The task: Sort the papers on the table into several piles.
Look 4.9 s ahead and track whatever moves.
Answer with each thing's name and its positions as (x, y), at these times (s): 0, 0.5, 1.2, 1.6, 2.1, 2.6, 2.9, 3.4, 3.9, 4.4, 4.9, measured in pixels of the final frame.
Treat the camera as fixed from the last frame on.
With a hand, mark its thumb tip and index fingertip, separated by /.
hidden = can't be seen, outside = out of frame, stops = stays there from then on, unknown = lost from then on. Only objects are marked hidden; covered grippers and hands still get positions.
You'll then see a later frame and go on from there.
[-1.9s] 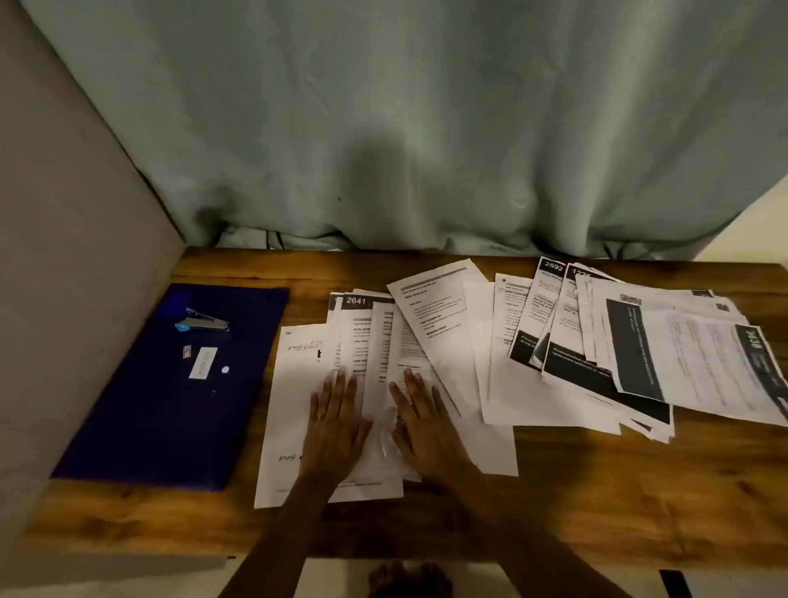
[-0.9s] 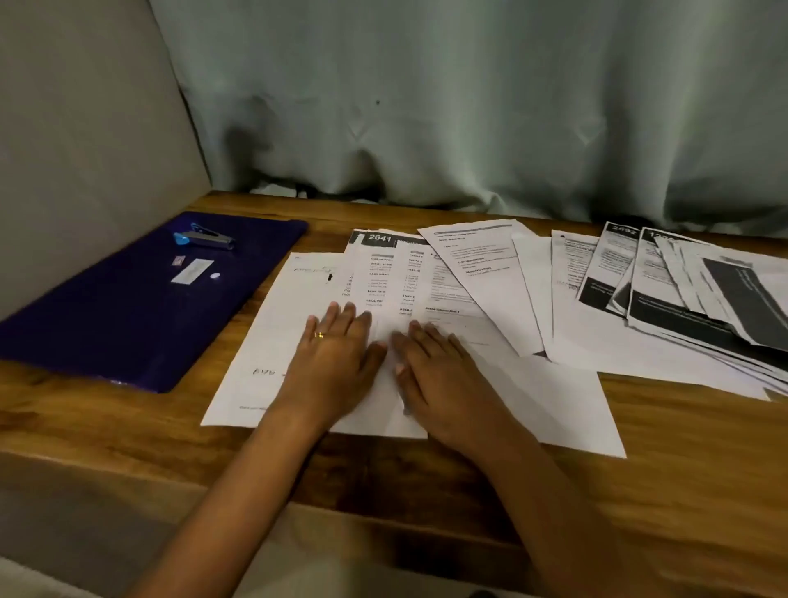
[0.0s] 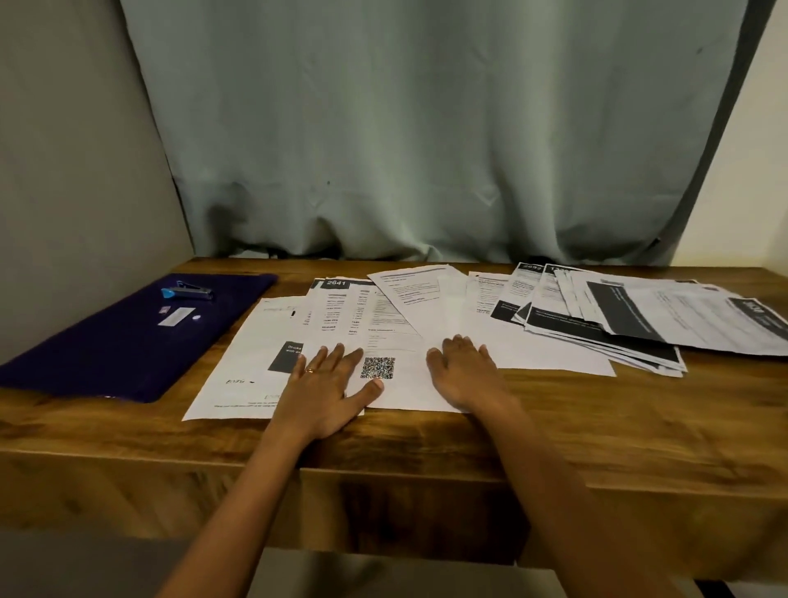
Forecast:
white printed text sheet: (523, 330) (479, 338) (402, 343) (364, 366) (325, 355) (177, 343) (153, 365) (131, 373) stops
white sheet with large central QR code: (453, 314) (407, 318) (480, 334) (449, 331) (414, 361) (414, 361) (414, 361) (410, 352) (410, 356) (412, 352) (263, 294)
left hand: (380, 381)/(363, 345) (373, 372)/(361, 341) (382, 383)/(388, 344) (336, 456)/(347, 380) (307, 471)/(314, 390) (112, 416)/(134, 356) (148, 409)/(161, 371) (196, 382)/(203, 346) (358, 388)/(340, 353) (353, 386)/(336, 351) (270, 367)/(252, 265)
right hand: (433, 350)/(446, 336) (402, 360)/(396, 343) (412, 364)/(408, 345) (429, 365)/(452, 370) (390, 346)/(398, 331) (240, 356)/(271, 325) (199, 380)/(221, 344) (410, 355)/(427, 333) (448, 361)/(488, 346) (479, 344)/(479, 336) (322, 308)/(322, 300)

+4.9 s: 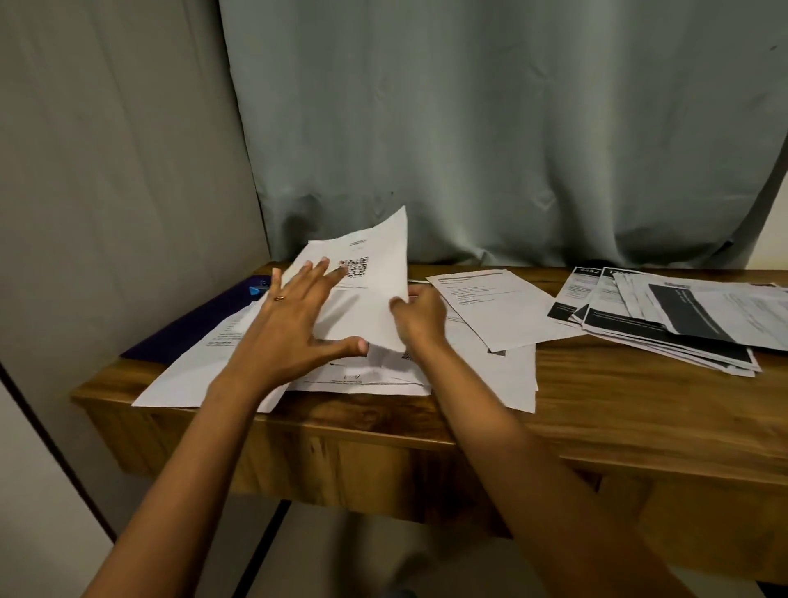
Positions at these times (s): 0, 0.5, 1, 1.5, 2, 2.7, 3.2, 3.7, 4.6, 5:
white sheet with large central QR code: (351, 286) (257, 350) stops
white printed text sheet: (499, 307) (499, 307) (499, 299) (488, 312) (483, 313) (474, 362) (448, 364) (440, 361) stops
sheets with small QR code and photo on top: (480, 364) (480, 364) (480, 364) (483, 367) (440, 344) (465, 293) (471, 295) (469, 286) (680, 347) (691, 406)
left hand: (366, 341)/(345, 261) (279, 374)/(274, 357) (421, 344)/(410, 313) (462, 371)/(447, 342) (449, 359)/(422, 334) (433, 324)/(396, 313) (433, 381)/(418, 346) (433, 379)/(415, 343) (520, 356)/(494, 317) (618, 399)/(583, 358)
right hand: (396, 300)/(395, 294) (327, 344)/(324, 347) (487, 340)/(507, 334) (518, 337)/(525, 315) (522, 337)/(536, 337) (495, 375)/(506, 349) (505, 328)/(518, 333) (499, 316)/(508, 321) (785, 363)/(781, 362) (777, 391)/outside

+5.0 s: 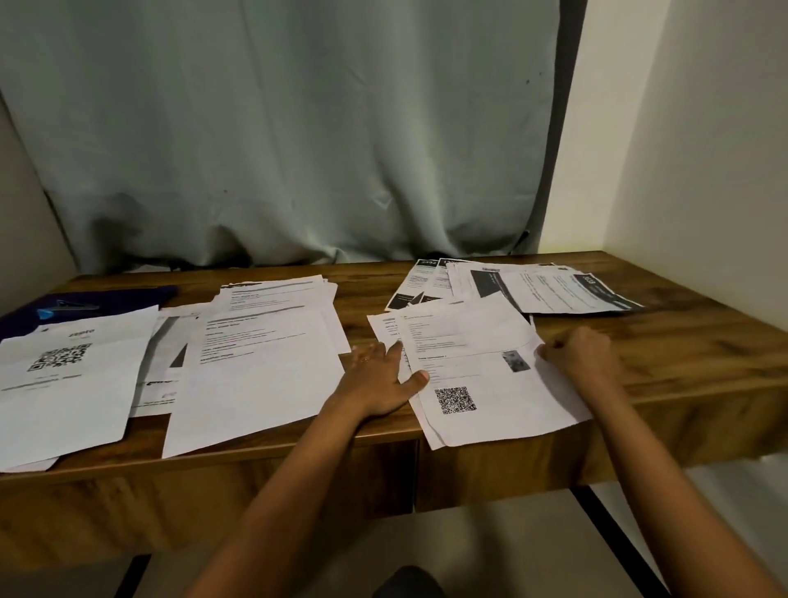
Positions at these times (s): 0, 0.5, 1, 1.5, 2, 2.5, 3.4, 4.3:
sheets with small QR code and photo on top: (480, 367) (463, 365) (463, 363) (463, 363) (463, 363) (463, 363) hidden hidden
white printed text sheet: (273, 296) (273, 296) (273, 296) (278, 295) (328, 268) (458, 296) (458, 362) (469, 348)
black-banded sheet numbered 2641: (195, 288) (195, 288) (195, 288) (195, 288) (195, 288) (195, 288) (195, 288) (247, 279)
left hand: (430, 371)/(410, 341) (413, 367)/(402, 333) (309, 340)/(293, 312) (291, 361)/(279, 333) (284, 361)/(276, 333) (352, 347)/(339, 318) (414, 369)/(393, 334) (285, 358)/(271, 332)
right hand: (538, 345)/(547, 360) (521, 348)/(529, 355) (360, 312)/(367, 314) (334, 321)/(339, 319) (394, 283)/(391, 283) (524, 300)/(523, 299) (524, 346)/(529, 331) (308, 296)/(324, 294)

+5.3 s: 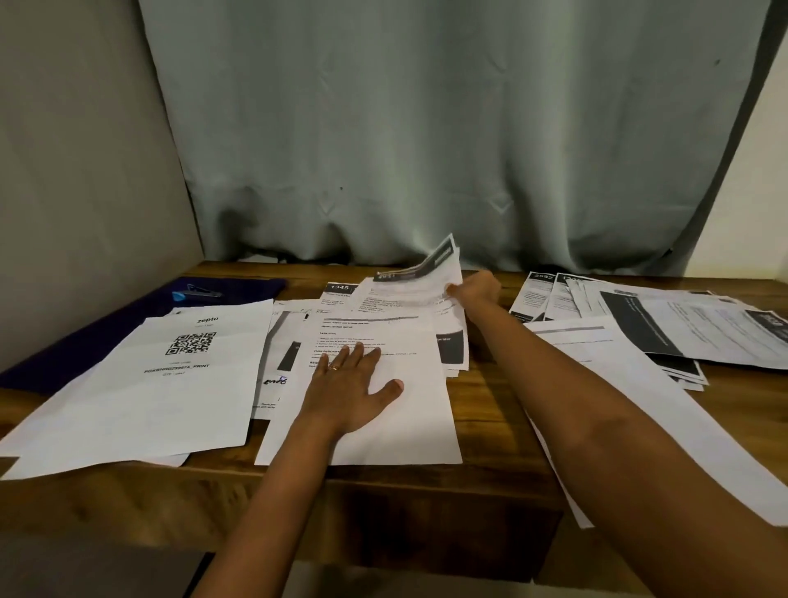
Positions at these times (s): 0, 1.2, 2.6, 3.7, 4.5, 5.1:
black-banded sheet numbered 2641: (416, 286) (406, 333) (371, 384) (426, 318) stops
white printed text sheet: hidden hidden (406, 296) (419, 292) (371, 386) (370, 391)
left hand: (398, 379)/(379, 343) (341, 287)/(326, 265) (383, 400)/(371, 358) (272, 320)/(269, 286) (386, 385)/(374, 351) (389, 385)/(375, 351)
right hand: (451, 285)/(462, 288) (478, 314)/(472, 312) (437, 310)/(449, 314) (487, 274)/(484, 274) (436, 329)/(448, 324) (439, 324)/(449, 320)

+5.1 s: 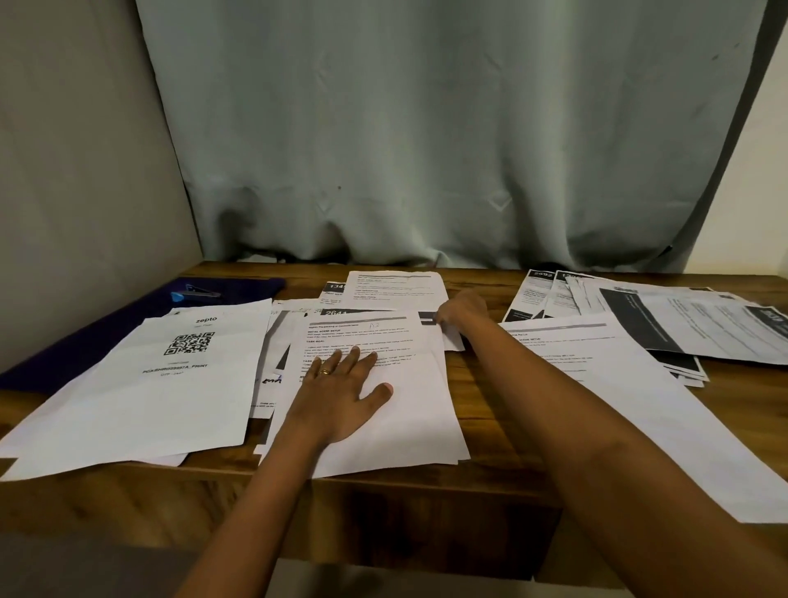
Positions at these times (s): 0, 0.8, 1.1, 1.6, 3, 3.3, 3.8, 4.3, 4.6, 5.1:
white printed text sheet: (394, 292) (404, 277) (435, 214) (278, 270) (178, 370) (158, 369) (170, 370) stops
black-banded sheet numbered 1345: (332, 293) (332, 293) (332, 293) (332, 293) (332, 293) (332, 293) (332, 293) (363, 284) (368, 271) (433, 225)
left hand: (388, 383)/(374, 349) (386, 382)/(373, 348) (385, 382)/(372, 347) (149, 376)/(82, 363) (145, 378)/(113, 370) (215, 338)/(185, 316) (386, 367)/(372, 339) stops
right hand: (439, 322)/(448, 317) (439, 297)/(450, 297) (481, 227)/(488, 222) (349, 291)/(344, 284) (232, 372)/(237, 367) (296, 323)/(293, 324) (427, 302)/(437, 303) (402, 303)/(414, 303) (420, 286)/(428, 292) (499, 200)/(497, 199)

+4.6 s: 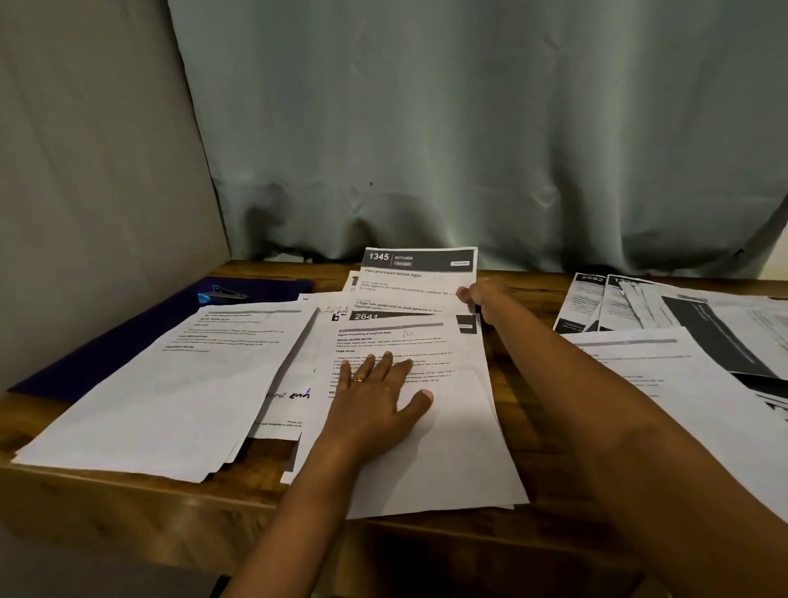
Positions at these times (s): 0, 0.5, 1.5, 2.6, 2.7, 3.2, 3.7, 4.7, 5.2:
black-banded sheet numbered 1345: (416, 284) (506, 230) outside outside outside outside outside outside outside
left hand: (424, 388)/(411, 354) (426, 389)/(410, 357) (548, 408)/(514, 370) (747, 435)/(694, 384) (750, 429)/(709, 380) (771, 434)/(734, 387) outside (486, 385)/(458, 339) (414, 399)/(398, 363)
right hand: (458, 291)/(465, 297) (554, 197)/(550, 196) outside outside outside outside outside (535, 343)/(532, 345) (470, 345)/(470, 335)

